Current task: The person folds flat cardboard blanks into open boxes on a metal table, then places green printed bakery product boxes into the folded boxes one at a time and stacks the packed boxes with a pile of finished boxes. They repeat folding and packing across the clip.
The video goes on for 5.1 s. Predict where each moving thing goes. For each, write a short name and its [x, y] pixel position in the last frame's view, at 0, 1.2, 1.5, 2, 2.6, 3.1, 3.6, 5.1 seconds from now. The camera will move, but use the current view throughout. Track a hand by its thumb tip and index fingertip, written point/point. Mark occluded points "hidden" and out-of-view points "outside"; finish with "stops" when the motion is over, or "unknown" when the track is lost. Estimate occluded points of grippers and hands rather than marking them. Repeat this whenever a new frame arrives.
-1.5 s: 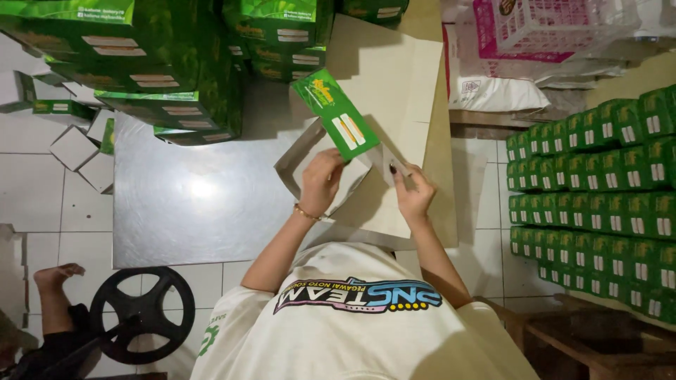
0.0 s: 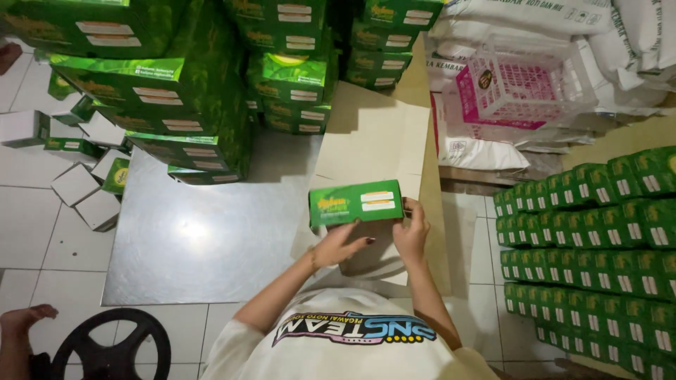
green printed bakery box: [356, 216] [343, 245] [339, 243] [336, 233] [280, 155] stops
flat cardboard box blank: [372, 164] [372, 164] [372, 164] [372, 164] [372, 164] [372, 164] [384, 183] [383, 192]
left hand: [368, 249]/[370, 228] [295, 224]/[312, 219] [316, 245]/[286, 227] [313, 246]/[298, 240] [285, 253]/[279, 234] [287, 234]/[286, 222] [328, 222]/[326, 199] [329, 237]/[330, 242]
right hand: [401, 218]/[406, 201] [383, 236]/[378, 220] [382, 251]/[384, 231] [362, 255]/[378, 229] [309, 185]/[330, 164] [339, 279]/[341, 246] [400, 250]/[398, 245] [369, 254]/[367, 247]

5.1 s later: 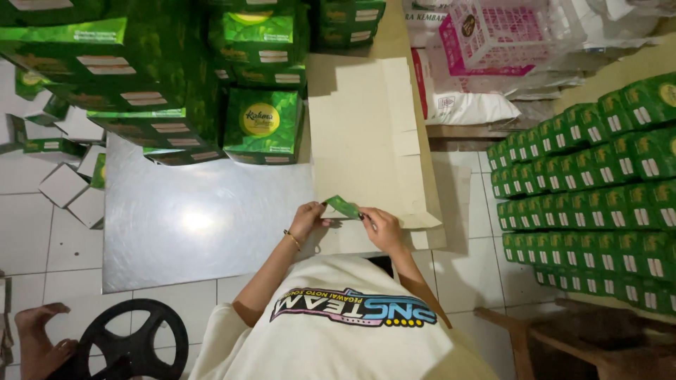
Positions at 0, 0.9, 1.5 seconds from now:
left hand: [322, 205]/[323, 211] [340, 222]/[337, 228] [346, 213]/[348, 217]
right hand: [363, 217]/[361, 211] [349, 224]/[350, 220] [354, 226]/[354, 219]

